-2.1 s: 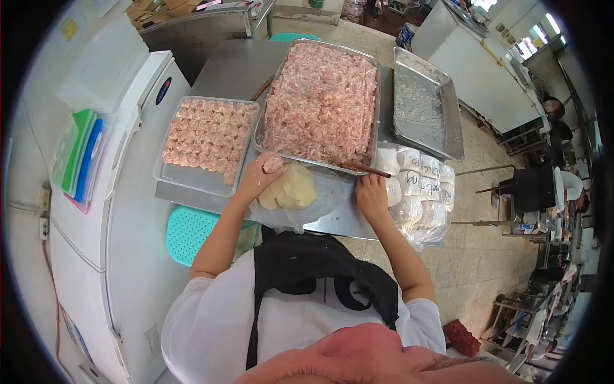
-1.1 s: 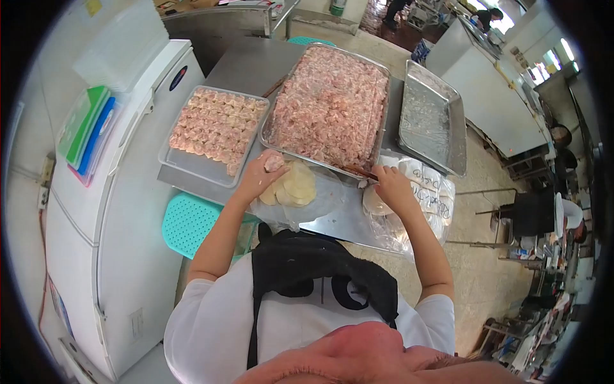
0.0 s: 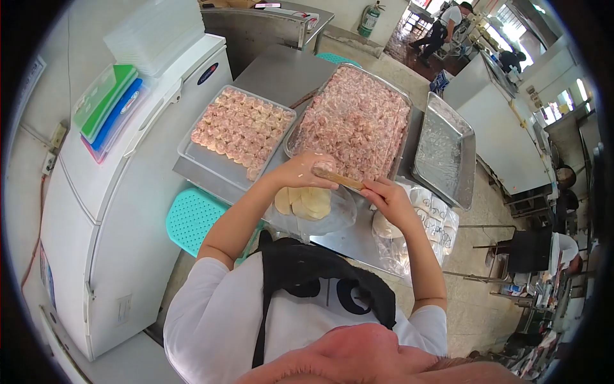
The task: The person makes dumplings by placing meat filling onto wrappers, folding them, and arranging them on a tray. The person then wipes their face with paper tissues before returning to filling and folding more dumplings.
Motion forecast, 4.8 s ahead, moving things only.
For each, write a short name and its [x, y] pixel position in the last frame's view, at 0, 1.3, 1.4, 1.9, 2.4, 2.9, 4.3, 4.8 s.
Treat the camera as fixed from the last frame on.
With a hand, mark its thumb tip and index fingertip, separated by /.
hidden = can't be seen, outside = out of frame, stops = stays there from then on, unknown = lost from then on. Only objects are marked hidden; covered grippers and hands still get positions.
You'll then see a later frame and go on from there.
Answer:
wooden-handled filling spatula: [345, 181] [371, 192] [368, 192] [345, 200] [340, 189] [329, 170] [350, 175] [323, 167]
meat dumpling in round wrapper: [321, 167] [234, 172] [239, 173] hidden hidden hidden hidden hidden
left hand: [336, 185]/[334, 169] [237, 181]/[228, 152] [241, 182]/[238, 150] [241, 180]/[251, 153] [236, 170]/[245, 146] [320, 201]/[332, 181] [304, 188]/[300, 178] [306, 169]/[316, 172]
right hand: [365, 192]/[364, 182] [373, 213]/[368, 205] [368, 213]/[363, 205] [337, 221]/[336, 213] [339, 208]/[334, 202] [346, 182]/[351, 184] [366, 175]/[373, 179] [321, 186]/[321, 186]

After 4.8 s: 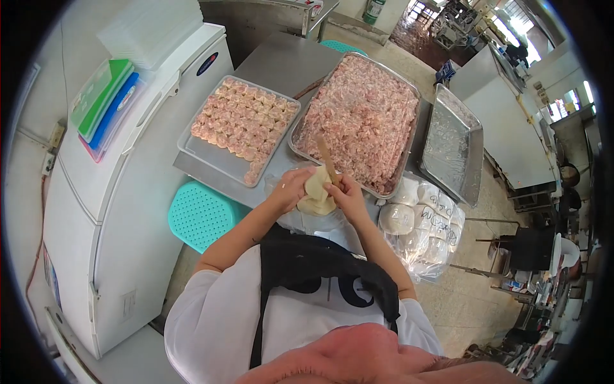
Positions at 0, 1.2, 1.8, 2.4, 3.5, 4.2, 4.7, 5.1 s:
wooden-handled filling spatula: [329, 163] [342, 164] [351, 168] [366, 160] [364, 167] [393, 180] [371, 165] [370, 191]
meat dumpling in round wrapper: [317, 184] [293, 169] [309, 183] [348, 149] [343, 151] [345, 157] [342, 154] [344, 167]
left hand: [312, 166]/[322, 169] [287, 157]/[293, 156] [310, 171]/[316, 168] [332, 121]/[355, 127] [354, 162]/[363, 141] [357, 170]/[358, 145] [346, 164]/[345, 147] [351, 178]/[353, 154]
right hand: [327, 183]/[328, 183] [362, 175]/[365, 177] [361, 166]/[363, 171] [371, 165]/[365, 167] [388, 183]/[383, 176] [404, 185]/[402, 177] [384, 180]/[383, 176] [386, 201]/[381, 191]

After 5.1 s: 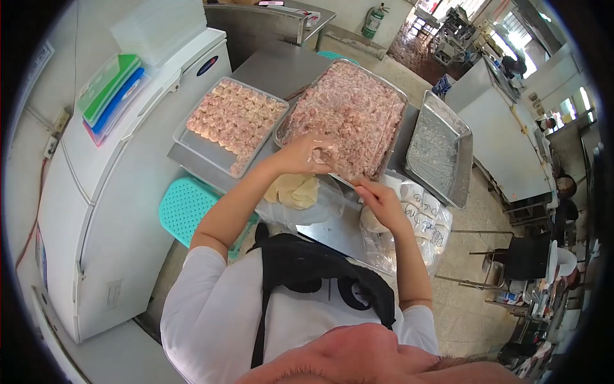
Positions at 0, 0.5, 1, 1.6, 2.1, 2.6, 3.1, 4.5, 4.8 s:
wooden-handled filling spatula: [345, 179] [361, 179] [339, 180] [301, 170] [300, 175] [302, 182] [348, 169] [315, 156] [313, 141]
meat dumpling in round wrapper: [320, 156] [321, 150] [309, 159] [236, 150] [221, 151] [232, 156] hidden hidden hidden
left hand: [327, 166]/[330, 144] [331, 161]/[325, 151] [318, 171]/[315, 155] [242, 165]/[243, 144] [221, 157]/[224, 131] [229, 154]/[232, 134] [232, 156]/[237, 139] [288, 164]/[290, 163] [279, 167]/[280, 165]
right hand: [361, 188]/[357, 180] [374, 179]/[373, 173] [362, 187]/[361, 179] [314, 183]/[313, 174] [303, 194]/[302, 188] [303, 206]/[303, 200] [368, 176]/[372, 172] [318, 150]/[326, 153] [312, 136]/[321, 141]

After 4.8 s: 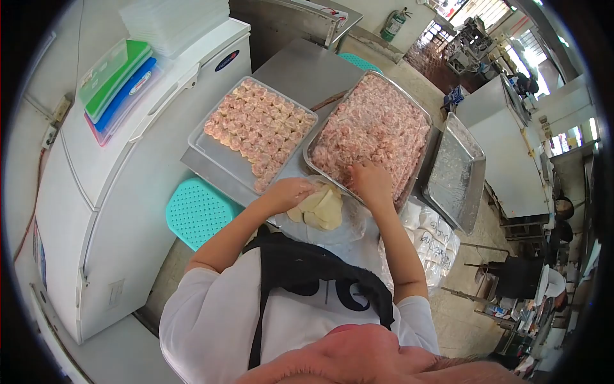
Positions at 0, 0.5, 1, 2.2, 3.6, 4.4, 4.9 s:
wooden-handled filling spatula: [349, 169] [354, 174] [337, 178] [373, 172] [388, 197] [385, 209] [354, 205]
meat dumpling in round wrapper: hidden [323, 197] [304, 182] [350, 152] [373, 175] [367, 192] [324, 179]
left hand: [311, 192]/[312, 189] [321, 207]/[319, 196] [302, 178]/[301, 171] [342, 123]/[357, 126] [377, 191]/[387, 171] [373, 206]/[379, 189] [337, 200]/[338, 175]
right hand: [350, 164]/[356, 169] [355, 170]/[363, 171] [347, 173]/[355, 177] [391, 195]/[390, 184] [400, 210]/[398, 200] [405, 220]/[402, 210] [377, 212]/[377, 203]

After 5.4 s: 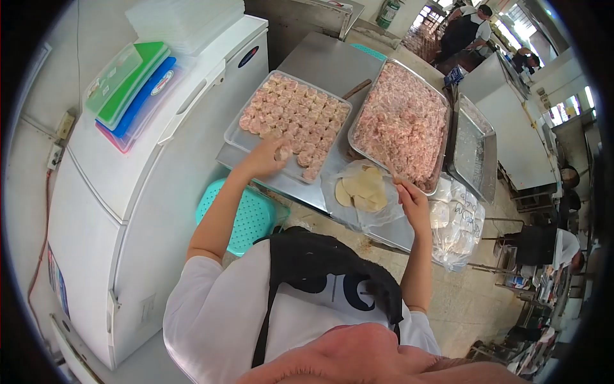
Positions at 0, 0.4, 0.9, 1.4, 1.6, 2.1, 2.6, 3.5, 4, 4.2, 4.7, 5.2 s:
wooden-handled filling spatula: [393, 173] [389, 177] [392, 179] [423, 182] [432, 178] [444, 157] [505, 118] [395, 123] [395, 103] hidden hidden hidden
meat dumpling in round wrapper: [284, 153] [296, 162] hidden hidden hidden hidden hidden hidden hidden hidden hidden hidden
meat dumpling in round wrapper: hidden hidden hidden hidden hidden [379, 186] [371, 176] [363, 190] [345, 196] [334, 198] [342, 181] [333, 175]
left hand: [288, 159]/[290, 139] [295, 164]/[300, 140] [296, 168]/[309, 144] [314, 172]/[315, 148] [366, 189]/[374, 170] [376, 192]/[374, 183] [370, 165]/[367, 165] [371, 188]/[375, 185] [347, 195]/[351, 192] [336, 196]/[340, 191] [341, 172]/[344, 167] [334, 166]/[337, 161]
right hand: [399, 185]/[395, 178] [391, 189]/[388, 184] [401, 191]/[398, 184] [431, 198]/[423, 200] [443, 191]/[438, 190] [449, 158]/[449, 159] [506, 118]/[500, 111] [411, 125]/[418, 128] [408, 106]/[408, 107] [389, 111]/[389, 112] [398, 147]/[398, 148] [410, 142]/[409, 144]

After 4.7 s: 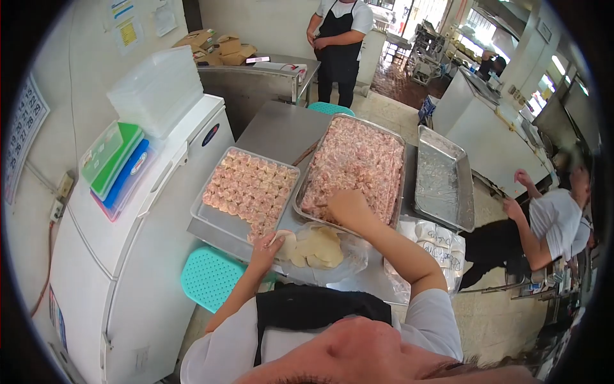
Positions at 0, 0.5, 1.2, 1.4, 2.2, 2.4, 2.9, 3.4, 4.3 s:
wooden-handled filling spatula: hidden hidden hidden hidden [348, 200] [352, 205] [366, 208] [396, 214] [369, 215]
meat dumpling in round wrapper: [285, 245] [276, 240] [285, 235] [294, 233] [316, 190] [320, 186] [340, 195] [338, 206] [340, 202]
left hand: [282, 237]/[287, 231] [275, 232]/[279, 227] [281, 227]/[285, 222] [287, 225]/[291, 218] [292, 170]/[317, 167] [296, 164]/[322, 167] [348, 211]/[344, 182] [348, 219]/[342, 203] [353, 211]/[348, 198]
right hand: [336, 204]/[338, 204] [343, 197]/[344, 199] [332, 205]/[333, 205] [333, 216]/[336, 217] [362, 212]/[360, 204] [362, 212]/[360, 205] [382, 216]/[376, 213] [410, 222]/[404, 215] [380, 215]/[377, 207]

